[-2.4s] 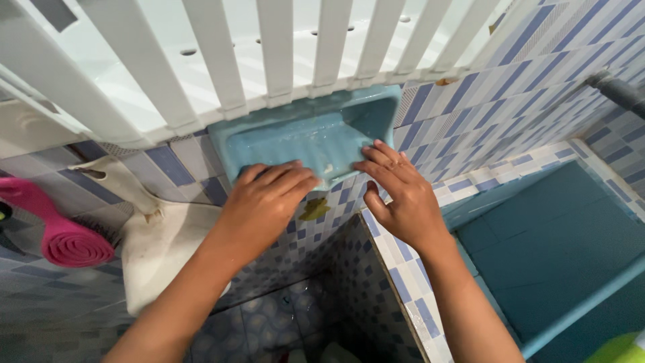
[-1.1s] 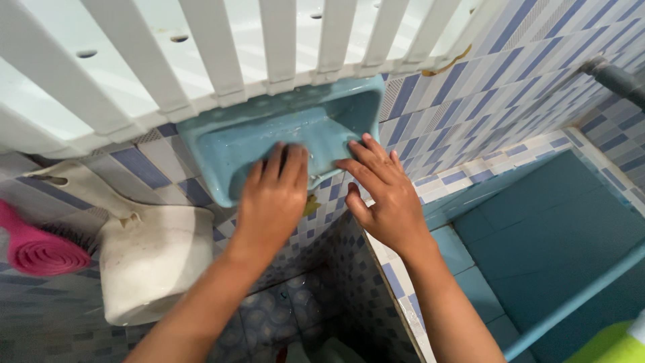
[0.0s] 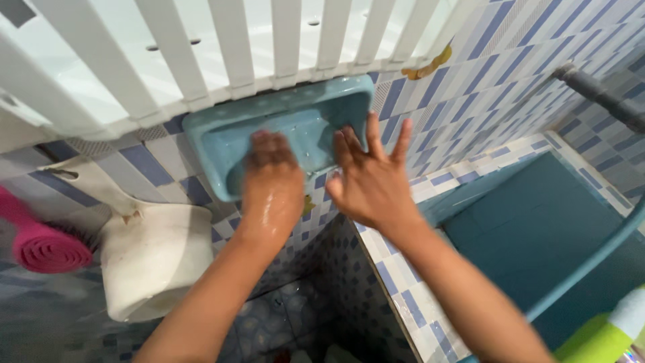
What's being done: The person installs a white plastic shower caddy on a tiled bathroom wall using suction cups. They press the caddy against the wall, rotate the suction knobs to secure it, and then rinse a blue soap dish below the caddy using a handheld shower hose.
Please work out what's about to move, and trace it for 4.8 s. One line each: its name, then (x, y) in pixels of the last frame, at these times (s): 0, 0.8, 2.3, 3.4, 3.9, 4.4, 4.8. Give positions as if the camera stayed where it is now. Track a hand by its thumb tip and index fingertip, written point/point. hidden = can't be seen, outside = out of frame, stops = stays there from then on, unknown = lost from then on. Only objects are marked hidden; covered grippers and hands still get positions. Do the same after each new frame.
left hand: (291, 173)/(276, 134) (285, 176)/(261, 132) (276, 193)/(269, 168) (274, 181)/(257, 142) (288, 185)/(276, 159) (291, 178)/(273, 144) (320, 156)/(315, 119)
right hand: (335, 174)/(343, 131) (322, 165)/(323, 126) (322, 192)/(312, 173) (295, 191)/(306, 135) (343, 192)/(342, 152) (292, 161)/(292, 131) (320, 142)/(320, 116)

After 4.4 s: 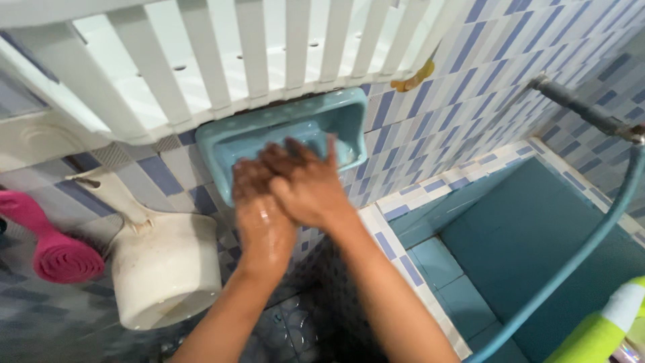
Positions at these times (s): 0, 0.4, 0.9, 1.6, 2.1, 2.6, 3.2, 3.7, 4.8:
blue rubber hose: (569, 265) (569, 265) (569, 265) (569, 265) (569, 265) (569, 265) (569, 265) (569, 265) (501, 329)
dark red tap handle: (638, 130) (638, 130) (638, 130) (638, 130) (638, 130) (638, 130) outside hidden hidden
left hand: (280, 195)/(262, 164) (308, 173)/(301, 139) (276, 200)/(269, 168) (311, 199)/(310, 179) (308, 195)/(308, 174) (394, 192)/(391, 166) (576, 193)/(566, 169) (576, 201)/(565, 178) (292, 335)/(290, 331)
right hand: (281, 179)/(279, 151) (306, 160)/(306, 136) (296, 190)/(289, 162) (342, 181)/(342, 154) (338, 171)/(339, 149) (410, 173)/(401, 155) (634, 111)/outside outside/(640, 126) (342, 347)/(347, 341)

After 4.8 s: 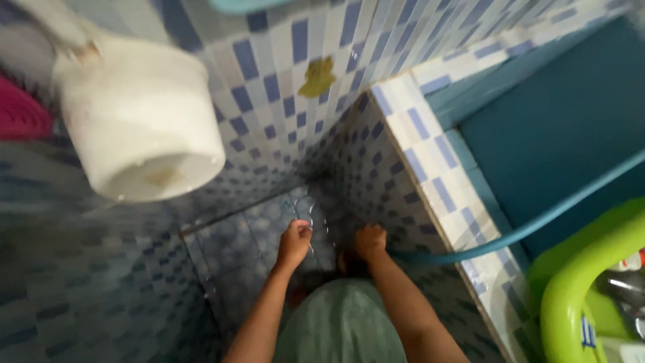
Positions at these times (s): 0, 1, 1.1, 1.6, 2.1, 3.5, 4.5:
blue rubber hose: (524, 231) (471, 297) (483, 312) (490, 335) (508, 359) (625, 168) outside
left hand: (308, 230)/(306, 225) (256, 244)/(251, 239) (222, 230)/(228, 223) (200, 204)/(218, 200) (217, 205)/(258, 189) (460, 72)/(446, 74) (402, 86)/(392, 78)
right hand: (357, 241)/(363, 236) (345, 275)/(348, 270) (344, 296)/(350, 287) (356, 354)/(356, 331) (224, 215)/(237, 219) outside (371, 76)/(383, 93)

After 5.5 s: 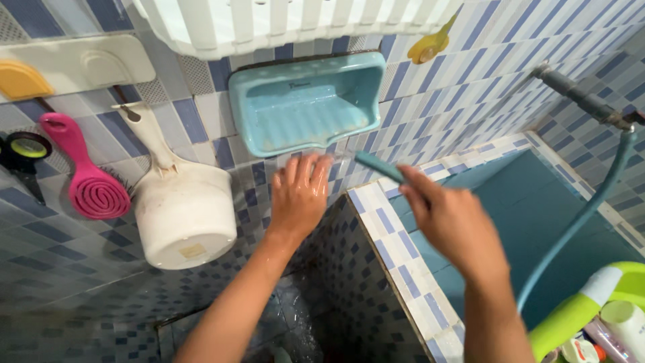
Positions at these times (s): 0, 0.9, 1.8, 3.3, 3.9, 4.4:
blue rubber hose: (564, 235) (614, 211) (635, 180) (619, 208) (604, 194) (599, 196)
left hand: (319, 177)/(320, 158) (352, 136)/(340, 105) (372, 132)/(380, 119) (285, 94)/(283, 63) (340, 130)/(325, 101) (337, 148)/(289, 97)
right hand: (401, 189)/(398, 169) (424, 104)/(419, 91) (457, 129)/(453, 114) (378, 107)/(375, 85) (397, 118)/(393, 100) (391, 112)/(388, 94)

